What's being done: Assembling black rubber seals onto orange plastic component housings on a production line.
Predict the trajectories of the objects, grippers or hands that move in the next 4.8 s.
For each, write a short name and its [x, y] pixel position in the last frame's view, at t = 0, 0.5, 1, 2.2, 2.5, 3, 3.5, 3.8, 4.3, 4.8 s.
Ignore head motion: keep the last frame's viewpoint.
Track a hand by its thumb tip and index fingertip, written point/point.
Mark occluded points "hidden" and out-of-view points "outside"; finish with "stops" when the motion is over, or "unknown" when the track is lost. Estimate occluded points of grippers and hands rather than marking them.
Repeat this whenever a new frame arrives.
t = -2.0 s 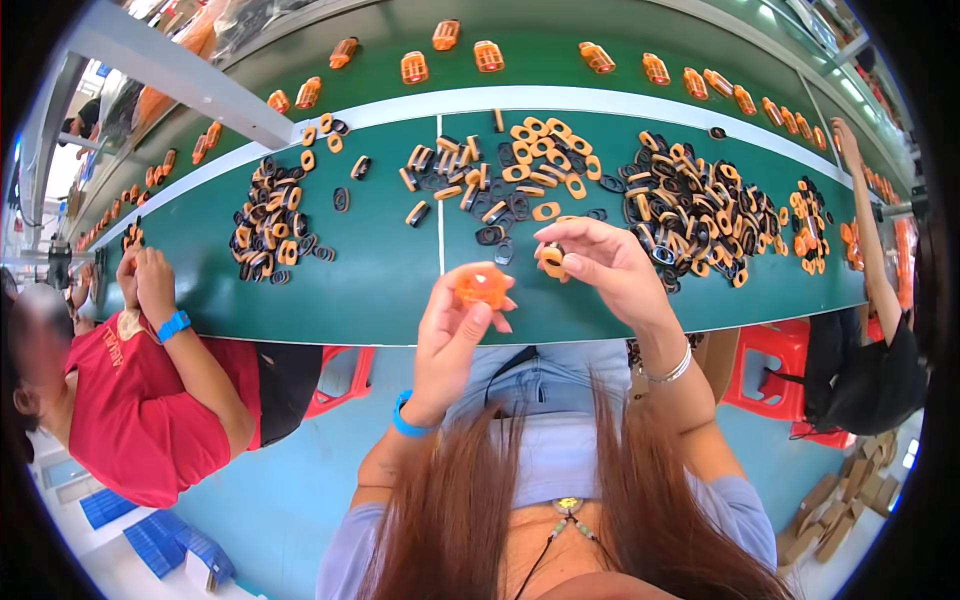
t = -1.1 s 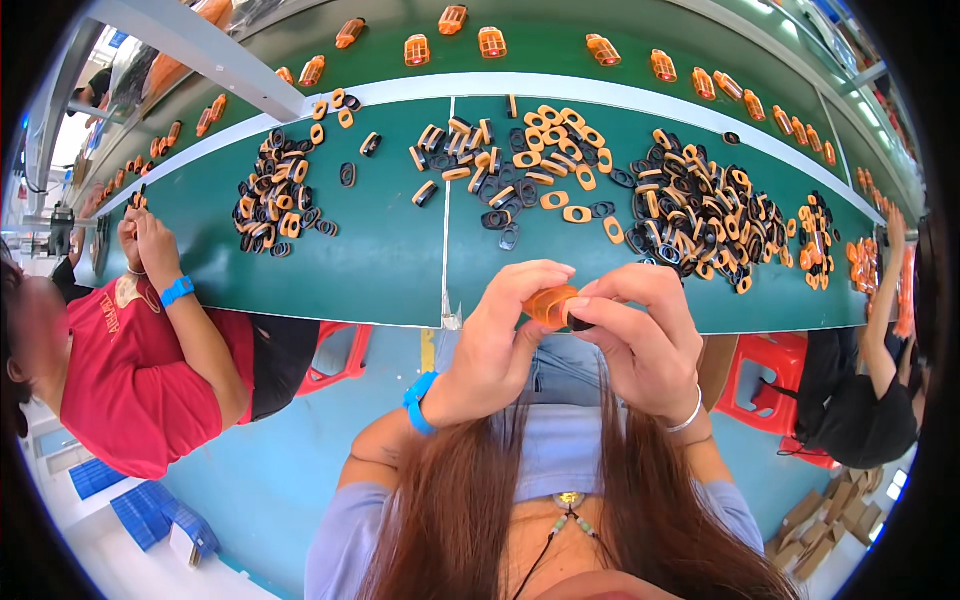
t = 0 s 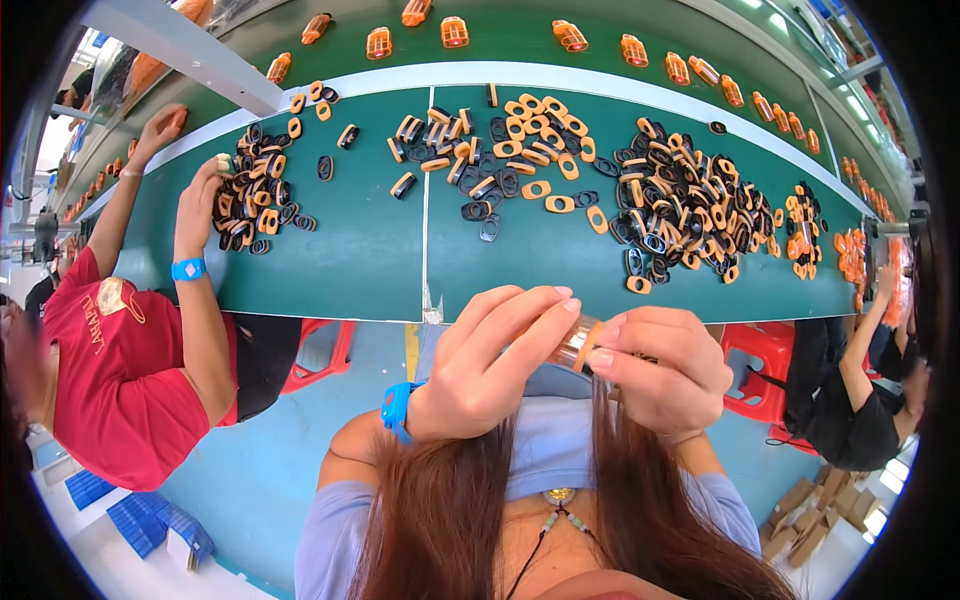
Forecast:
translucent orange housing: [570, 340] [569, 350] [560, 328] [560, 322] [498, 108] [463, 59] [436, 26] stops
translucent orange housing: [633, 49] [633, 49] [633, 49] [633, 49] [633, 49] [633, 49] [555, 30] [354, 180] [401, 269] [488, 288]
black and orange oval seal cap: [591, 346] [585, 355] [583, 299] [578, 284] [508, 86] [473, 42] [446, 14] stops
black and orange oval seal cap: hidden hidden hidden hidden hidden hidden [476, 207] [481, 210] [547, 273] [547, 301]
left hand: [547, 334]/[563, 301] [546, 342]/[567, 306] [548, 302]/[573, 283] [534, 293]/[557, 286] [499, 115]/[481, 96] [501, 14]/outside [560, 16]/[568, 20] [320, 157]/[371, 162] [453, 294]/[417, 245] [506, 295]/[497, 252]
right hand: [596, 357]/[597, 356] [597, 357]/[592, 356] [605, 317]/[585, 297] [602, 314]/[576, 283] [652, 227]/[644, 196] [622, 238]/[612, 221] [623, 235]/[604, 214] [495, 224]/[486, 204] [558, 287]/[554, 262] [549, 304]/[547, 283]

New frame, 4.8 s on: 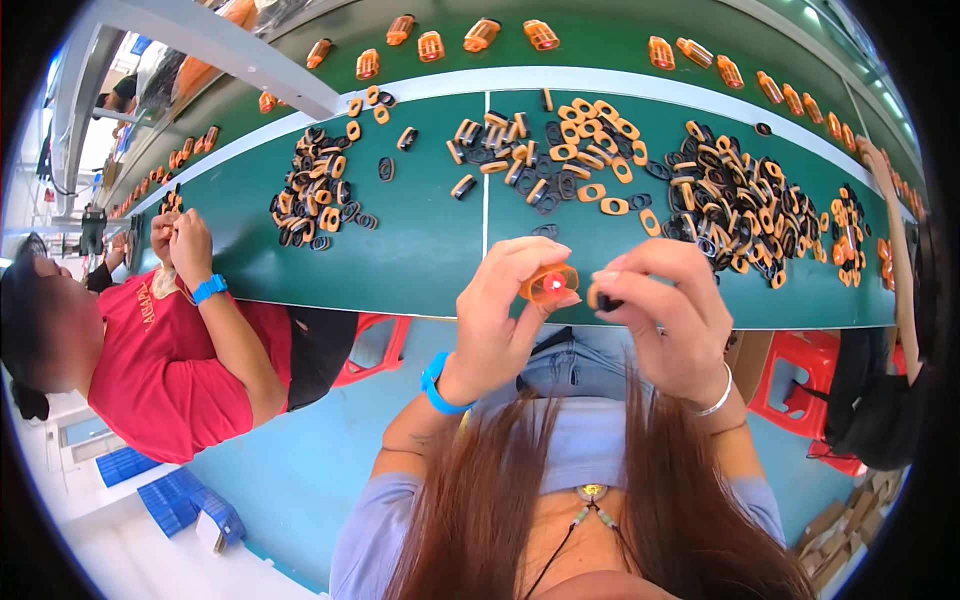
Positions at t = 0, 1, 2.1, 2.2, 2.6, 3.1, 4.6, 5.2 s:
translucent orange housing: [549, 285] [586, 316] [614, 337] [611, 335] [606, 337] [595, 329] [580, 303] [620, 316]
black and orange oval seal cap: [606, 297] [608, 318] [634, 303] [630, 303] [625, 303] [610, 296] [588, 267] hidden
left hand: [565, 294]/[558, 251] [582, 313]/[603, 274] [605, 302]/[632, 293] [602, 293]/[636, 296] [602, 300]/[635, 306] [589, 290]/[616, 299] [555, 261]/[611, 272] [660, 333]/[671, 290]
right hand: [606, 303]/[606, 280] [614, 328]/[614, 300] [660, 303]/[630, 282] [659, 307]/[637, 292] [663, 329]/[642, 303] [648, 323]/[626, 295] [638, 295]/[611, 273] [731, 334]/[616, 299]

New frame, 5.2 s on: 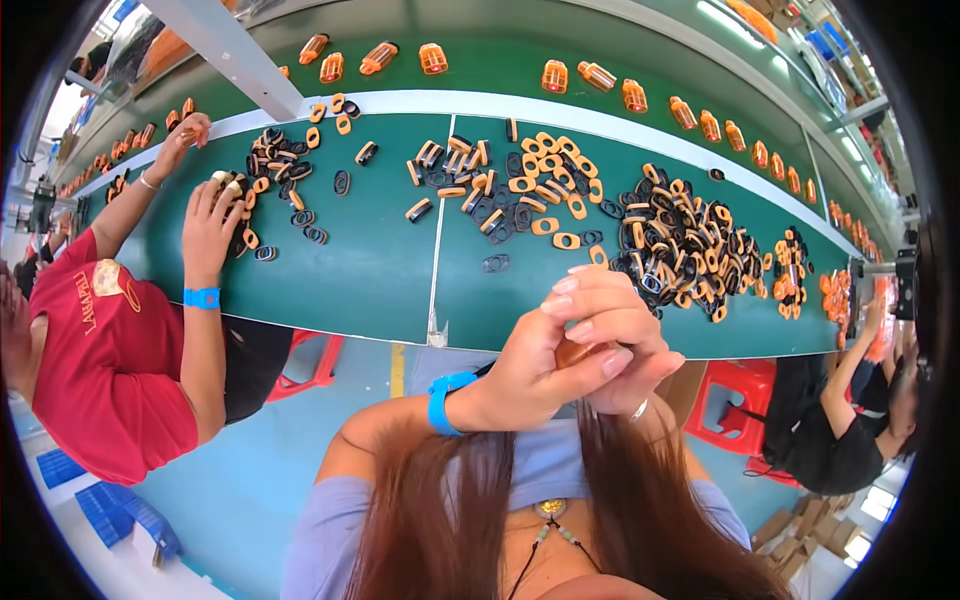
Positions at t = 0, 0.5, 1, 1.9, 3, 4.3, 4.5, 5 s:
translucent orange housing: [574, 351] hidden hidden hidden [585, 307] [543, 353] stops
black and orange oval seal cap: hidden hidden hidden hidden [598, 270] [563, 307] [561, 309] [558, 301]
left hand: [610, 365]/[621, 325] [557, 280]/[563, 261] [548, 274]/[556, 259] [542, 272]/[550, 263] [586, 302]/[595, 246] [536, 295]/[572, 303] [535, 299]/[572, 306] [541, 303]/[571, 298]
right hand: [681, 366]/[571, 336] [613, 272]/[548, 255] [569, 262]/[526, 265] [547, 259]/[516, 269] [652, 246]/[563, 267] [619, 334]/[600, 320] [617, 344]/[599, 326] [622, 337]/[604, 322]

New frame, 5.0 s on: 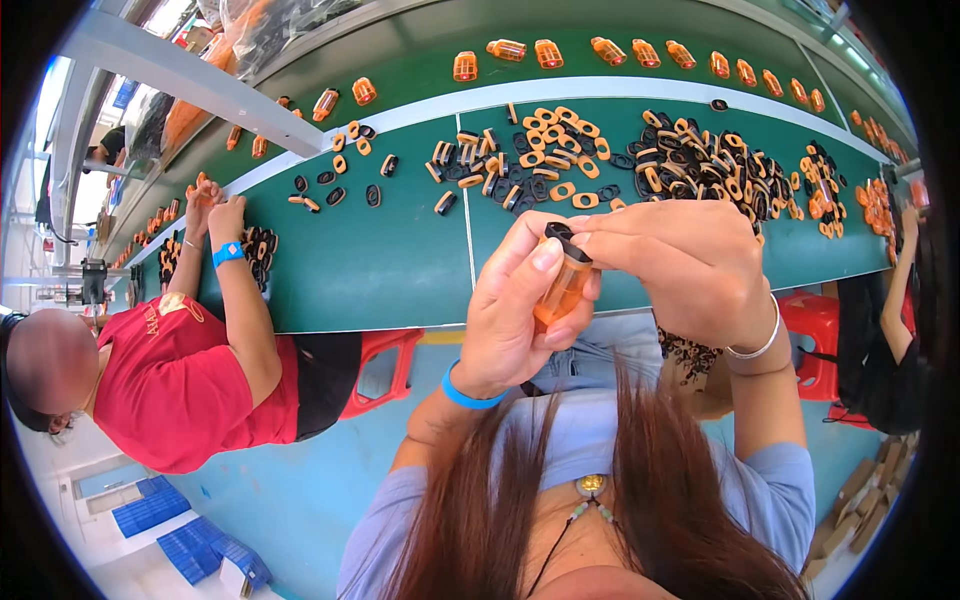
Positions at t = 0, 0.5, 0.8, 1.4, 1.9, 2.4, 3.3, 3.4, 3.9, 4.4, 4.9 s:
translucent orange housing: [561, 286] [570, 266] [591, 280] [514, 197] [490, 81] [521, 23] [509, 22] [509, 22] [509, 22] hidden hidden
translucent orange housing: [607, 51] [607, 51] [607, 51] [607, 51] [607, 51] [607, 51] outside outside [463, 196] [490, 245] [553, 271]
black and orange oval seal cap: [569, 242] [589, 239] [611, 260] [537, 167] [509, 64] [506, 39] [503, 15] [503, 13] [503, 13] hidden hidden
black and orange oval seal cap: hidden hidden hidden hidden hidden hidden hidden hidden [596, 183] [592, 249] [604, 232]
left hand: [542, 238]/[574, 232] [574, 250]/[574, 224] [623, 284]/[610, 222] [544, 203]/[474, 140] [519, 85]/[434, 38] [516, 11]/[513, 17] [545, 53]/[537, 30] [527, 61]/[511, 39] [489, 219]/[495, 173] [504, 263]/[509, 217] [565, 293]/[560, 247]
right hand: [629, 258]/[603, 243] [624, 244]/[582, 201] [621, 281]/[565, 230] [651, 180]/[615, 144] [572, 394]/[500, 370] [591, 68]/[533, 46] [662, 115]/[649, 105] [624, 121]/[616, 112] [605, 187]/[603, 171] [595, 261]/[591, 235] [628, 230]/[588, 216]

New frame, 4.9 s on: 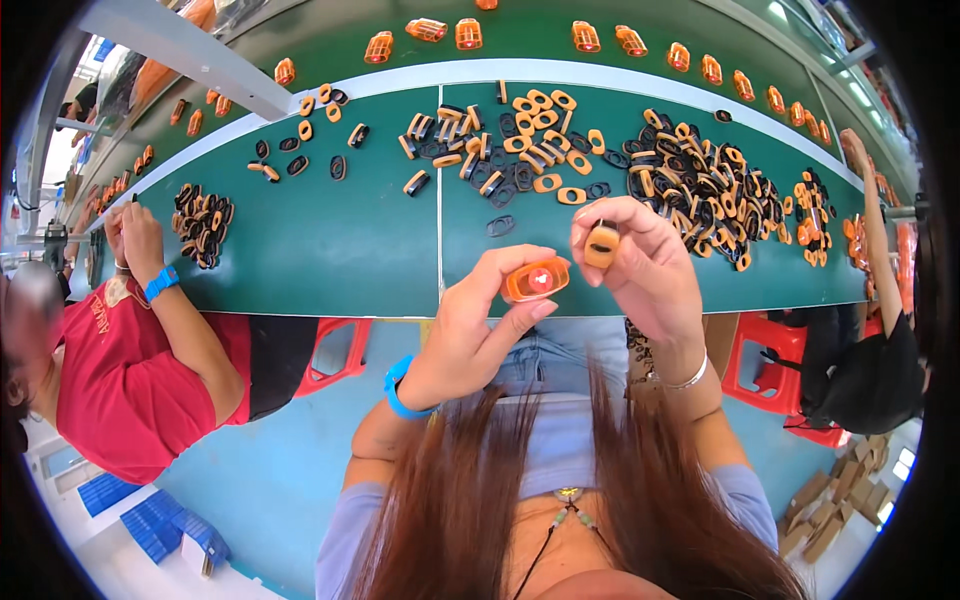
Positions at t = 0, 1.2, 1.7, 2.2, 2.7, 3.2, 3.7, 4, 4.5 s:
translucent orange housing: [535, 279] [537, 286] [549, 297] [576, 295] [574, 313] [582, 326] [565, 301] [560, 310] [551, 317]
black and orange oval seal cap: [602, 244] [560, 297] [576, 300] [593, 296] [593, 314] [600, 329] [581, 270] [579, 274] [570, 281]
left hand: [545, 303]/[545, 251] [552, 296]/[539, 261] [559, 300]/[560, 264] [568, 300]/[572, 264] [577, 318]/[592, 276] [576, 330]/[593, 291] [564, 287]/[591, 268] [553, 267]/[589, 277] [544, 271]/[583, 283]
right hand: [631, 248]/[583, 223] [562, 314]/[559, 285] [568, 319]/[571, 283] [587, 312]/[586, 280] [591, 328]/[605, 296] [592, 342]/[608, 309] [610, 294]/[597, 266] [613, 287]/[596, 269] [610, 290]/[593, 277]

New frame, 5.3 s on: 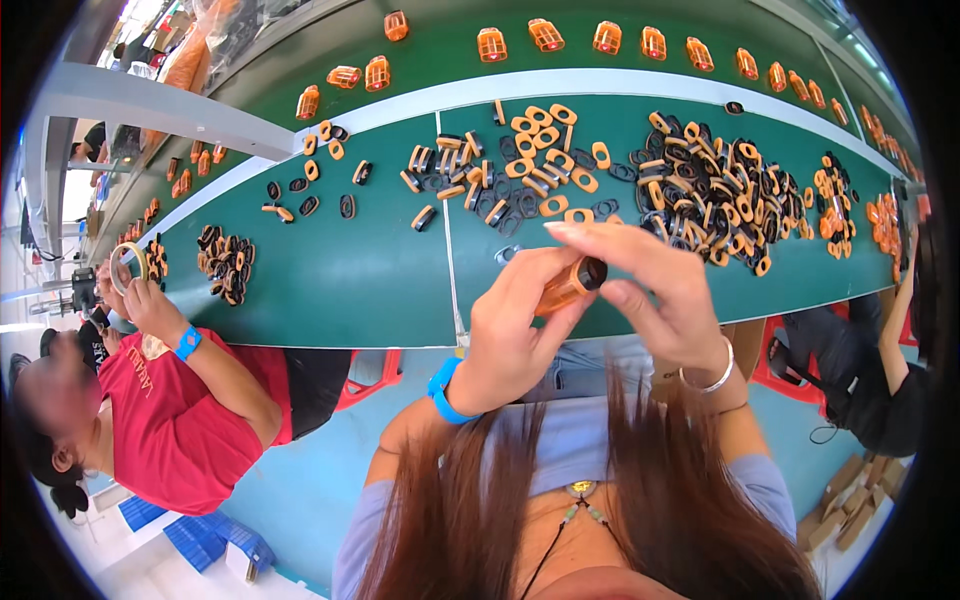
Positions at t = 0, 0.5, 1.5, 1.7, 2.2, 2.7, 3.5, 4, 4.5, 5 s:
translucent orange housing: [562, 286] [508, 92] [498, 8] stops
translucent orange housing: [607, 37] [607, 37] [567, 29] [511, 180] [453, 292] [483, 338] [532, 336] [554, 338] [549, 339] [565, 349]
black and orange oval seal cap: [593, 273] [531, 82] outside outside outside outside outside outside hidden hidden
black and orange oval seal cap: hidden hidden hidden hidden [616, 148] [602, 288] [568, 321] [594, 340] [574, 333] [589, 343]
left hand: [577, 297]/[573, 251] [536, 87]/[522, 66] [537, 41]/[528, 41] [462, 163]/[485, 166] [436, 272]/[467, 236] [519, 329]/[498, 284] [550, 321]/[553, 282] [583, 340]/[583, 302] [568, 340]/[565, 302] [578, 348]/[578, 309]
right hand: [598, 293]/[575, 240] [624, 208]/[627, 151] [633, 175]/[627, 156] [606, 171]/[600, 149] [616, 168]/[607, 148] [607, 297]/[593, 275] [575, 324]/[559, 312] [593, 341]/[596, 325] [579, 343]/[578, 316] [592, 354]/[594, 331]

